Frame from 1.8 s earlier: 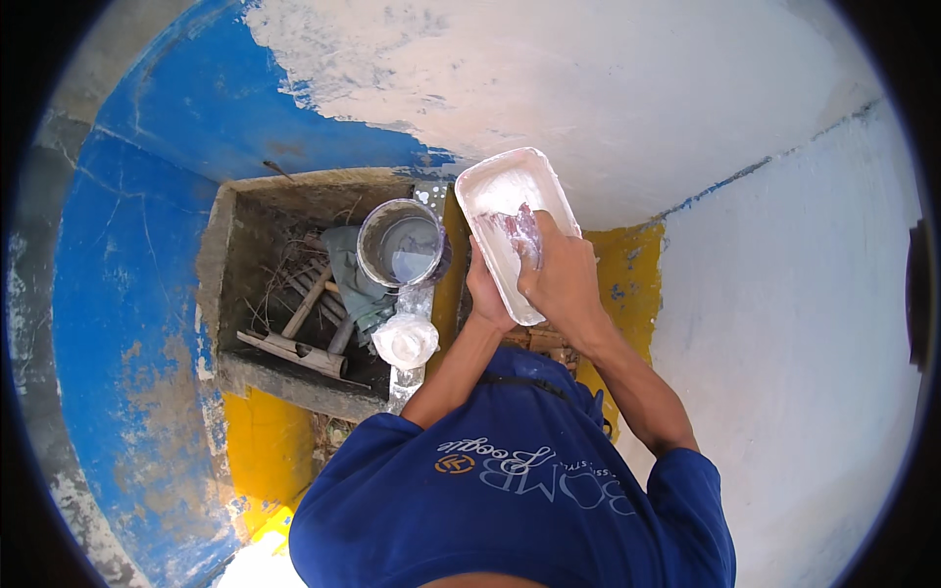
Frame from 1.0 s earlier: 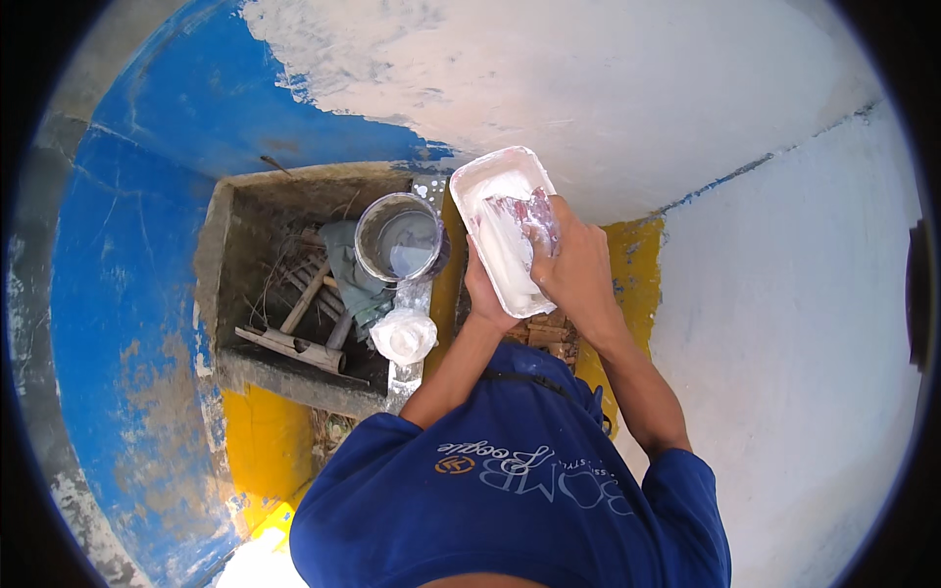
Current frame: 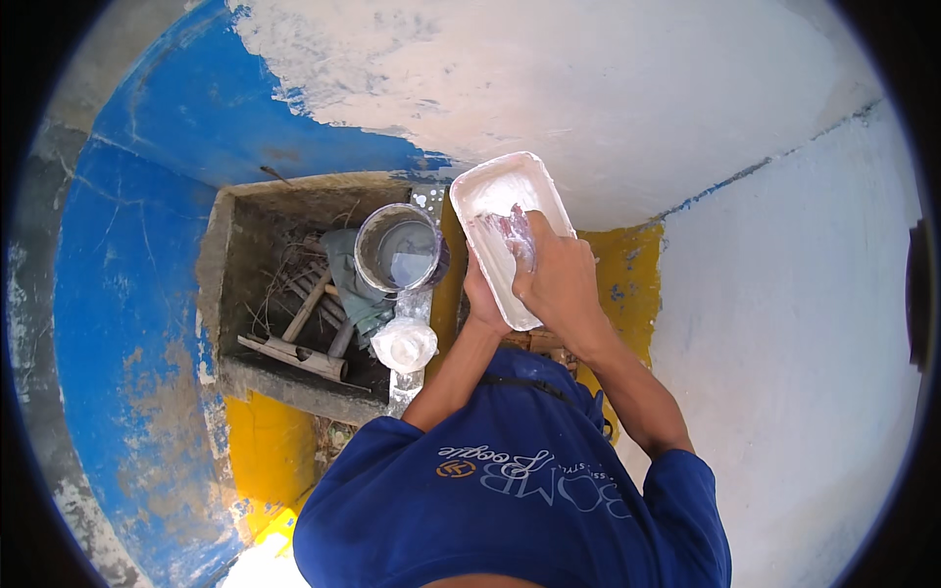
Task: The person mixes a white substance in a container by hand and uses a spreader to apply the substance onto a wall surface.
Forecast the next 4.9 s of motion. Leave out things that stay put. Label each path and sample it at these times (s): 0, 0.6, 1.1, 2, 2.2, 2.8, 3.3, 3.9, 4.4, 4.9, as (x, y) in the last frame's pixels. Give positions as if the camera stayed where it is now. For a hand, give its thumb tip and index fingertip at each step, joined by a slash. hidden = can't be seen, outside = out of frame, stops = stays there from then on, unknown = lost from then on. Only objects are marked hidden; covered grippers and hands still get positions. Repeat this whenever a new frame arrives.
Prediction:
putty-covered red spreader: (510, 234) (502, 212) (497, 236) (495, 230) (502, 220) (515, 203) (517, 213) (501, 220) stops
left hand: (475, 243)/(506, 213) (470, 238)/(509, 208) (451, 236)/(492, 206) (453, 243)/(492, 211) (454, 242)/(493, 210) (455, 239)/(501, 211) (468, 240)/(510, 217) stops
right hand: (526, 251)/(528, 220) (519, 241)/(522, 206) (515, 253)/(512, 218) (509, 248)/(514, 219) (510, 246)/(516, 215) (528, 226)/(527, 197) (528, 234)/(530, 208) (518, 245)/(522, 219) (509, 242)/(515, 214) (511, 240)/(518, 207)

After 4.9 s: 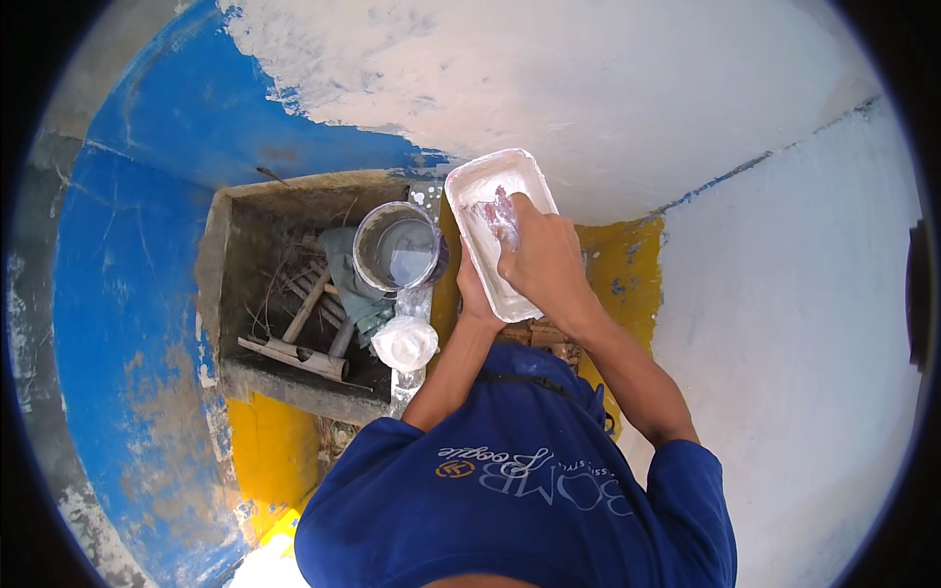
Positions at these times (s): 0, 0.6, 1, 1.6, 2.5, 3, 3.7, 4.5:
putty-covered red spreader: (497, 215) (512, 225) (500, 211) (503, 190) (523, 187) (504, 206) (492, 209) (528, 198)
right hand: (513, 238)/(519, 205) (530, 245)/(528, 217) (519, 235)/(518, 204) (514, 222)/(519, 197) (534, 210)/(534, 179) (516, 234)/(516, 207) (507, 233)/(511, 211) (536, 220)/(532, 190)

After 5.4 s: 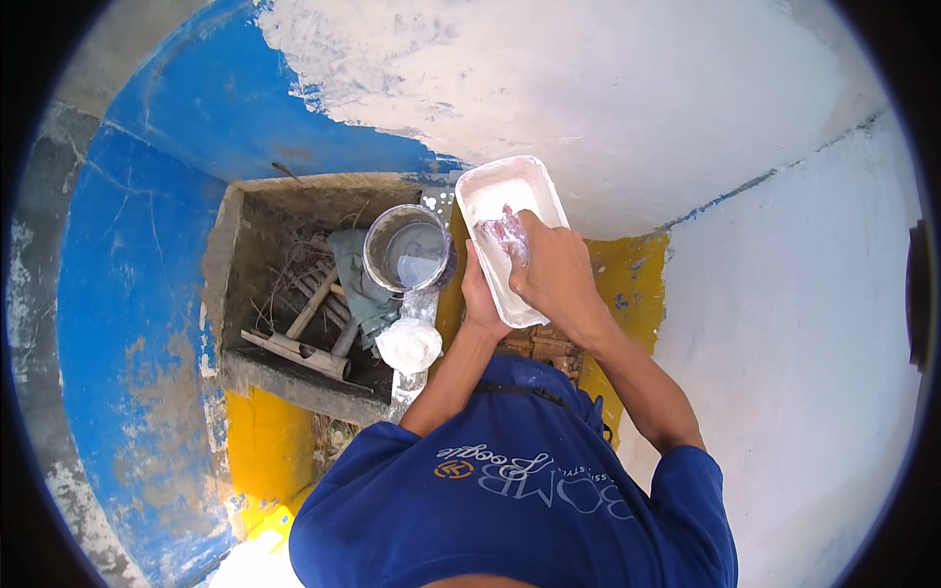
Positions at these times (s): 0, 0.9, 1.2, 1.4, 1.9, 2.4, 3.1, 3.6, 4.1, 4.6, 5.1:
putty-covered red spreader: (506, 234) (518, 204) (535, 218) (518, 235) (503, 211) (528, 222) (499, 240) (499, 241) (518, 210) (512, 223) (511, 228)
left hand: (472, 241)/(509, 217) (473, 240)/(512, 213) (473, 240)/(506, 215) (465, 240)/(507, 215) (465, 244)/(503, 218) (459, 245)/(502, 218) (467, 251)/(508, 226) (466, 252)/(506, 227) (472, 252)/(513, 229) (475, 251)/(521, 231) (473, 247)/(516, 224)
right hand: (526, 251)/(525, 219) (527, 237)/(531, 200) (544, 235)/(548, 209) (529, 258)/(531, 233) (513, 245)/(516, 215) (539, 240)/(537, 210) (517, 257)/(519, 229) (514, 255)/(520, 233) (530, 238)/(532, 202) (527, 253)/(531, 222) (526, 249)/(532, 222)

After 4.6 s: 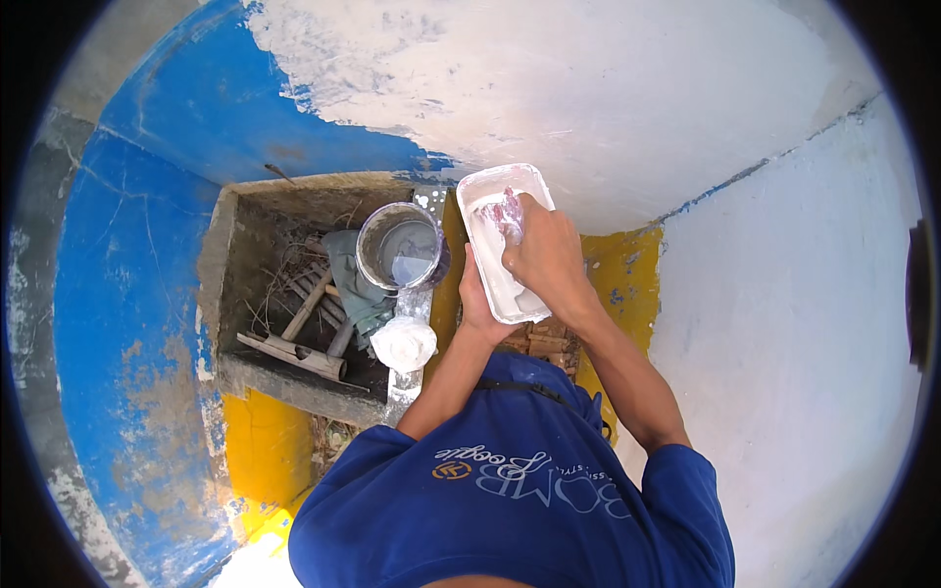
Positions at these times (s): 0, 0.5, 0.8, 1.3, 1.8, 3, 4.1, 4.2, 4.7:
rectangular plastic putty tub: (510, 241) (509, 239) (508, 239) (507, 239) (498, 235) (513, 225) (534, 237) (534, 233) (533, 228)
putty-covered red spreader: (503, 216) (502, 221) (493, 227) (514, 189) (518, 223) (589, 233) (595, 236) (576, 211) (580, 192)
right hand: (518, 246)/(522, 215) (517, 242)/(523, 215) (513, 245)/(518, 217) (526, 221)/(528, 183) (532, 234)/(534, 215) (616, 261)/(594, 250) (599, 220)/(596, 205) (593, 206)/(589, 186) (590, 200)/(587, 178)

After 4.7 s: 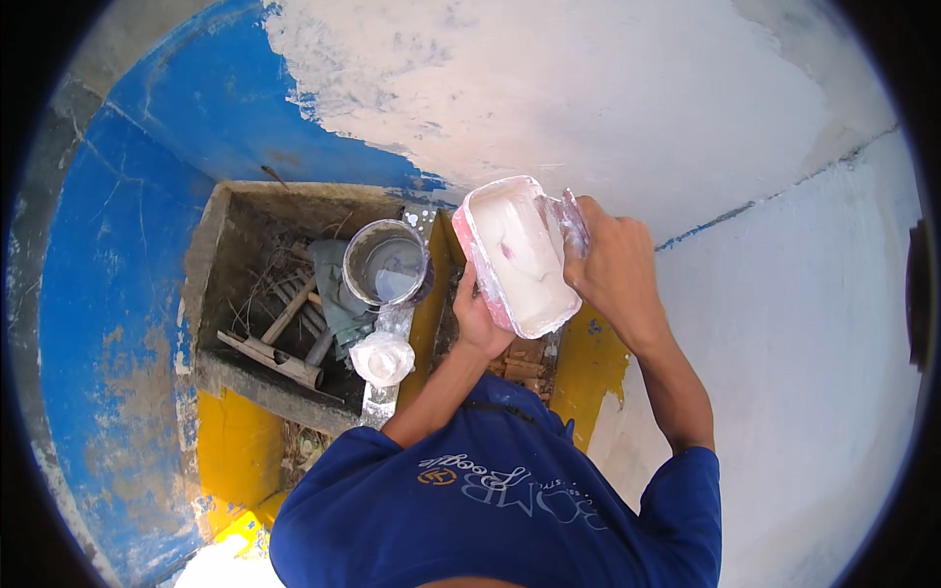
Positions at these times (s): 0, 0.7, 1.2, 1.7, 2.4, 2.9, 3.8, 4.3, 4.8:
rectangular plastic putty tub: (518, 257) (516, 261) (506, 266) (514, 262) (528, 262) (544, 251) (535, 258) (526, 244) (528, 250)
putty-covered red spreader: (566, 228) (540, 241) (508, 265) (524, 267) (623, 251) (628, 202) (632, 188) (575, 263) (613, 254)
left hand: (468, 260)/(510, 239) (466, 263)/(509, 244) (455, 269)/(494, 241) (473, 262)/(511, 244) (486, 253)/(526, 238) (505, 241)/(550, 229) (483, 246)/(533, 229) (485, 233)/(543, 233) (477, 238)/(531, 226)
right hand: (575, 236)/(574, 215) (546, 257)/(545, 229) (515, 283)/(517, 258) (532, 282)/(535, 273) (642, 245)/(633, 231) (652, 213)/(641, 196) (653, 196)/(649, 184) (606, 286)/(592, 257) (635, 283)/(619, 266)

